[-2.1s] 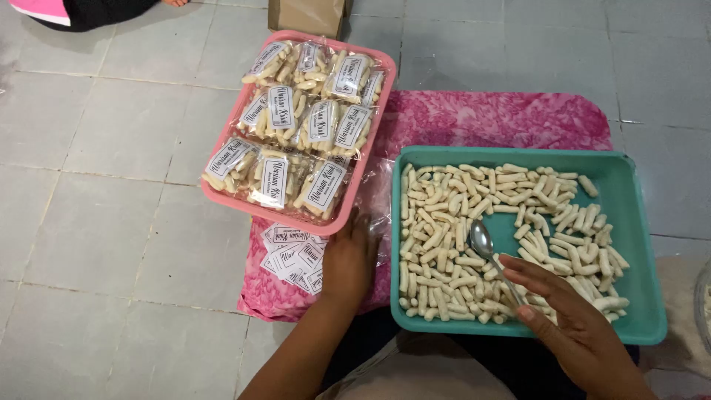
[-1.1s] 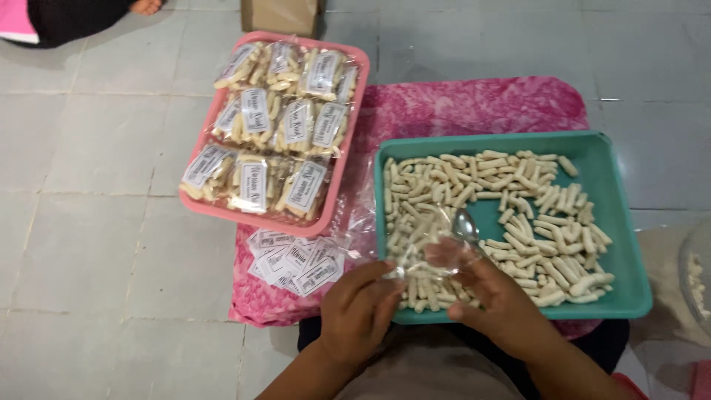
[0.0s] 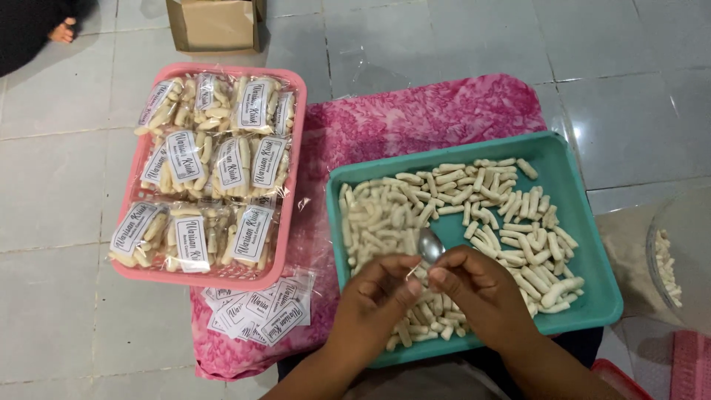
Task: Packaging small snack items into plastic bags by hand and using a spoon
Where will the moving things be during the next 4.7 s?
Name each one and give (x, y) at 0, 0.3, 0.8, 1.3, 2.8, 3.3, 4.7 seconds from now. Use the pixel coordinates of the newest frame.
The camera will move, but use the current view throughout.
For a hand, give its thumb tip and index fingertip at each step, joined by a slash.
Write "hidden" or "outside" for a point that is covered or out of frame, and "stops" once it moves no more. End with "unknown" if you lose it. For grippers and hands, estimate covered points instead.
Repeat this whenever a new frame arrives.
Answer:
clear plastic snack bag: (389, 233) (390, 234) (403, 247) (398, 249) (406, 269) (403, 273) (397, 278)
left hand: (418, 289)/(420, 264) (405, 277)/(414, 282) (402, 275)/(399, 281) (406, 278)/(398, 284) (374, 263)/(369, 270) (391, 276)/(386, 281) (362, 255)/(392, 231)
right hand: (437, 278)/(435, 279) (434, 280)/(433, 271) (435, 279)/(431, 264) (429, 285)/(426, 275) (453, 281)/(455, 264) (424, 301)/(416, 288) (440, 312)/(408, 295)

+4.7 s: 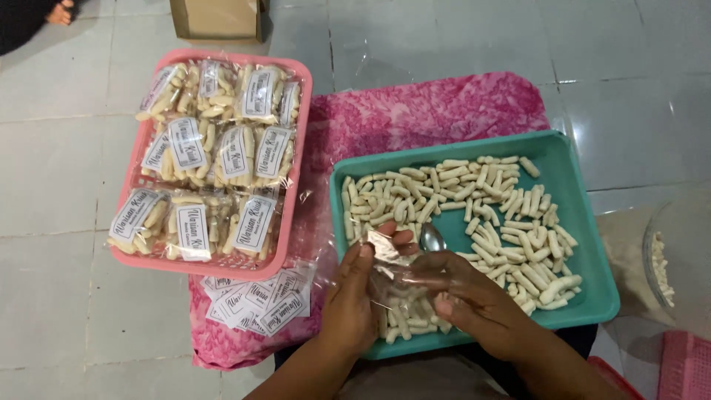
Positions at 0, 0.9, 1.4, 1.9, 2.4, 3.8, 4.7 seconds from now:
clear plastic snack bag: (398, 272) (410, 282) (414, 295) (366, 269) (344, 261) (345, 254) (383, 232)
metal spoon: (434, 242) (434, 242) (434, 242) (434, 242) (457, 278) (498, 262) (495, 271)
left hand: (363, 248)/(393, 225) (377, 305)/(362, 205) (385, 263)/(374, 214) (342, 246)/(350, 226) (308, 237)/(318, 225) (314, 223)/(334, 215) (347, 217)/(365, 212)
right hand: (440, 306)/(409, 289) (425, 310)/(405, 311) (427, 319)/(396, 326) (435, 312)/(410, 295) (487, 333)/(463, 316) (547, 254)/(536, 242) (522, 295)/(526, 279)

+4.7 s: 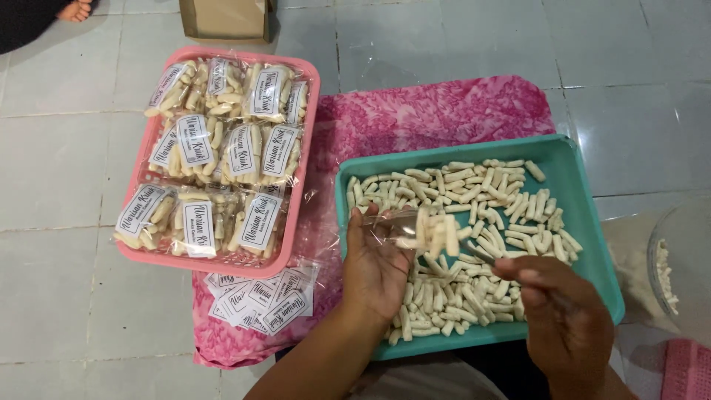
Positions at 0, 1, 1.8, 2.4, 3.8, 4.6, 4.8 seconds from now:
clear plastic snack bag: (389, 228) (379, 243) (388, 230) (405, 230) (397, 230) (400, 235) (404, 235)
metal spoon: (500, 263) (545, 251) (523, 254) (494, 257) (558, 244) (497, 282) (471, 294)
left hand: (353, 212)/(371, 208) (348, 218)/(369, 218) (346, 206)/(374, 203) (367, 212)/(391, 207) (354, 215)/(384, 205) (354, 217)/(385, 208) (359, 217)/(389, 207)
right hand: (526, 290)/(530, 274) (593, 264)/(591, 256) (591, 238)/(581, 229) (527, 295)/(528, 286) (645, 244)/(642, 224) (526, 346)/(508, 328) (492, 386)/(483, 346)

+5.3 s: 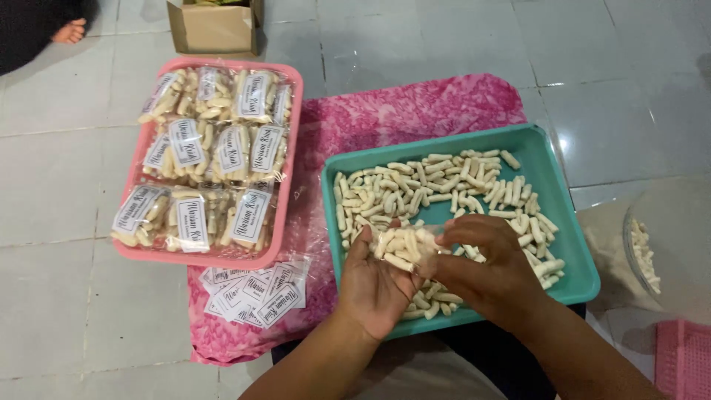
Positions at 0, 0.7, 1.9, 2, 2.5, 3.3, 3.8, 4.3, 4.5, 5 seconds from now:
clear plastic snack bag: (407, 246) (420, 221) (418, 231) (416, 230) (414, 231) (417, 235) (409, 236) (414, 245) stops
left hand: (365, 228)/(395, 223) (398, 242)/(406, 251) (420, 262)/(410, 217) (420, 262)/(414, 224) (406, 256)/(393, 219) (422, 261)/(414, 235) (405, 245)/(402, 222) (393, 238)/(407, 235) (394, 239)/(406, 237) (393, 245)/(412, 239)
right hand: (429, 279)/(430, 264) (452, 207)/(450, 201) (448, 214)/(442, 208) (442, 214)/(437, 211) (447, 219)/(438, 219) (447, 233)/(437, 224) (435, 239)/(425, 225) (431, 236)/(424, 226) (427, 240)/(421, 234) (435, 244)/(438, 211)

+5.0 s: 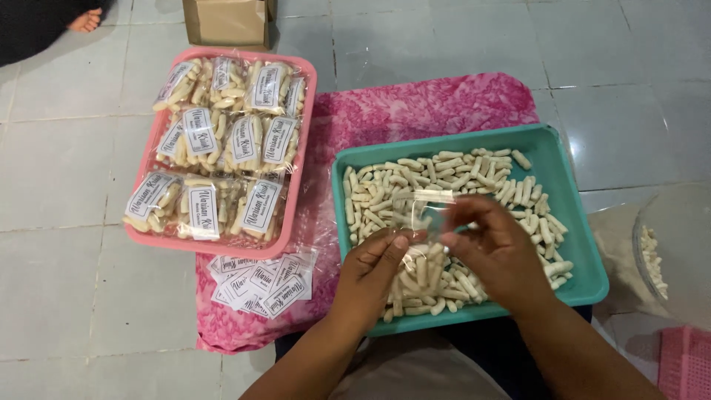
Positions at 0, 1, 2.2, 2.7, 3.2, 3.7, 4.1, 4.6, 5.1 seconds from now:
clear plastic snack bag: (420, 247) (385, 310) (235, 305) (240, 304) (241, 302) (245, 300) (258, 299) (333, 279) (368, 262)
printed paper label: hidden hidden hidden hidden hidden hidden (314, 276) (402, 259) (405, 262)
left hand: (402, 243)/(422, 238) (332, 354)/(365, 253) (226, 330)/(232, 306) (231, 327)/(240, 306) (233, 326)/(240, 305) (237, 324)/(243, 303) (251, 323)/(255, 293) (320, 297)/(324, 263) (356, 279)/(359, 258)
right hand: (444, 244)/(448, 211) (415, 326)/(405, 320) (308, 289)/(299, 273) (308, 286)/(304, 265) (316, 280)/(305, 262) (311, 278)/(307, 263) (334, 275)/(330, 265) (423, 249)/(411, 240) (418, 253)/(406, 254)

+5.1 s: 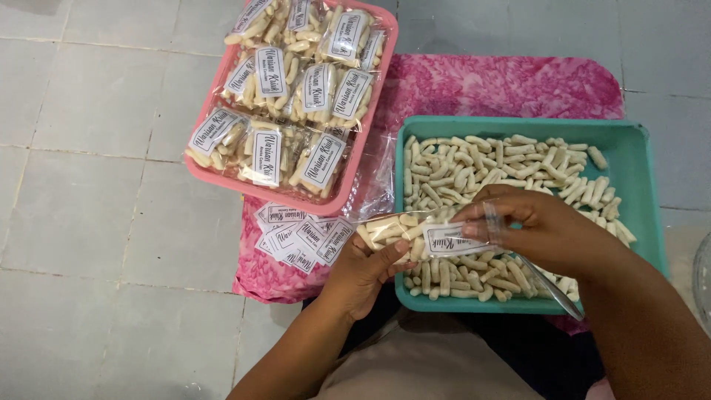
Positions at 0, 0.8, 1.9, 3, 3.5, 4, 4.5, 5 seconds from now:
clear plastic snack bag: (417, 233) (429, 222) (441, 222) (445, 219) (472, 230) (470, 256) (482, 274) (473, 284)
printed paper label: (458, 239) (455, 231) (440, 232) (420, 237) (443, 253) (469, 271) (478, 293) (475, 300)
left hand: (402, 248)/(405, 229) (413, 238)/(408, 213) (379, 217)/(414, 210) (419, 245)/(420, 216) (435, 256)/(430, 205) (463, 249)/(465, 236) (466, 265)/(471, 259) (455, 276)/(457, 268)
right hand: (476, 231)/(458, 231) (471, 228)/(443, 226) (469, 233)/(468, 241) (509, 231)/(538, 180) (513, 241)/(503, 236) (492, 254)/(486, 246) (499, 284)/(555, 252) (492, 302)/(491, 286)

